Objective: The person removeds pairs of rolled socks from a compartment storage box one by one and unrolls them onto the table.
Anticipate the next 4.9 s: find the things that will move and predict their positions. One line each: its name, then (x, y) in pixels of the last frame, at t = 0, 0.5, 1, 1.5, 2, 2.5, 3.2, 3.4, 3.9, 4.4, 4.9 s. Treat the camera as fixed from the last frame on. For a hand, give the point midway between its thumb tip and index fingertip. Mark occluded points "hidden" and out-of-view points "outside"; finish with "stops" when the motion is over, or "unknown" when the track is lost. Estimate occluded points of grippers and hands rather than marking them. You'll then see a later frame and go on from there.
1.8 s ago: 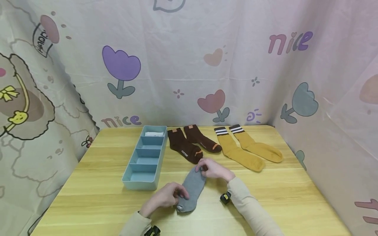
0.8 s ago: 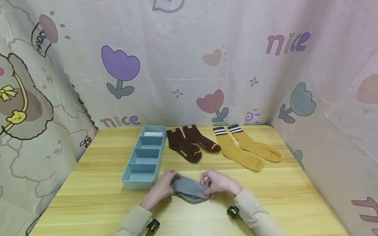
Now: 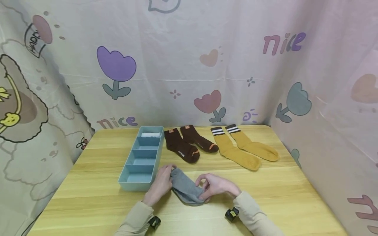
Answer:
gray ankle sock: (187, 186) (184, 186) (186, 185) (194, 180) (205, 179) (208, 180) stops
left hand: (168, 176) (167, 174) (169, 171) (176, 167) (187, 169) (190, 172) (189, 173) (189, 171) (189, 171) stops
right hand: (194, 197) (190, 198) (192, 199) (204, 195) (216, 191) (220, 192) (218, 189) (218, 189) (218, 188) (218, 188) (215, 183)

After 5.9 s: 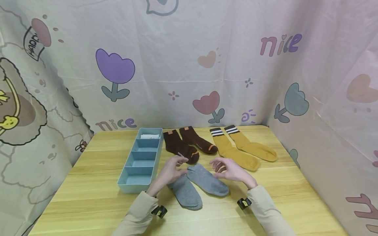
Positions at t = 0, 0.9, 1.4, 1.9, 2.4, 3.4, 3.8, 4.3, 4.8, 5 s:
white ankle sock: (150, 136) (150, 136) (150, 136) (150, 136) (150, 136) (150, 136) (150, 136) (140, 139) stops
left hand: (184, 168) (164, 166) (136, 162) (120, 163) (119, 165) (118, 171) stops
right hand: (209, 172) (190, 164) (178, 160) (165, 150) (152, 143) (141, 139) (139, 140) (138, 141) (136, 142) (134, 142)

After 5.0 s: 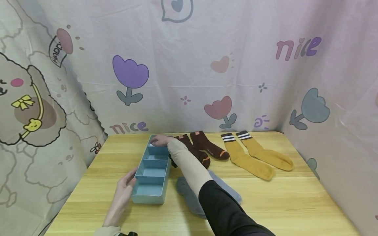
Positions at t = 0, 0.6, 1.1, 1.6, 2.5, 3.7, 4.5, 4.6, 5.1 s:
white ankle sock: (154, 144) (153, 144) (164, 143) (201, 165) (248, 185) (252, 172) (254, 181) stops
left hand: (130, 175) (130, 175) (129, 174) (133, 171) (210, 184) (241, 178) (243, 190) stops
right hand: (146, 145) (147, 145) (154, 143) (189, 167) (239, 187) (243, 173) unknown

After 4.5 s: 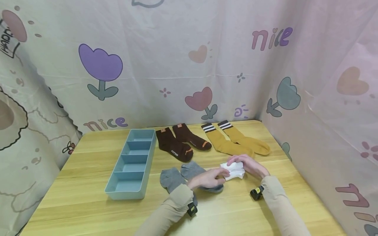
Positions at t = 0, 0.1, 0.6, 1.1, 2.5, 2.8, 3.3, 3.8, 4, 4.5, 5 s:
left hand: (225, 179) (225, 180) (227, 181) (227, 181) (227, 187) stops

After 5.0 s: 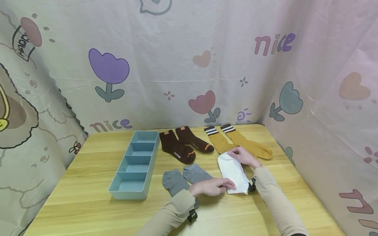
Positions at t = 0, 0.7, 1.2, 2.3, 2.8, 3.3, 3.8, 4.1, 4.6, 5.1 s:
white ankle sock: (234, 173) (235, 175) (238, 175) (228, 165) (230, 171) (229, 175) (229, 176) (230, 176) (238, 174) (250, 175)
white ankle sock: hidden hidden hidden hidden (224, 179) (226, 183) (228, 186) stops
left hand: (228, 191) (228, 193) (225, 178) (207, 155) (211, 157) (211, 163) (211, 164) (212, 163) (220, 163) (229, 165)
right hand: (224, 157) (227, 158) (233, 157) (239, 169) (240, 180) (238, 183) (239, 189) (241, 191) (254, 187) (265, 184)

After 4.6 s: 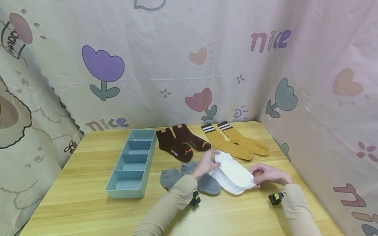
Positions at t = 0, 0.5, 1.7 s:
white ankle sock: (235, 171) (246, 171) (251, 175)
left hand: (217, 161) (226, 162) (228, 171)
right hand: (251, 184) (262, 180) (267, 181)

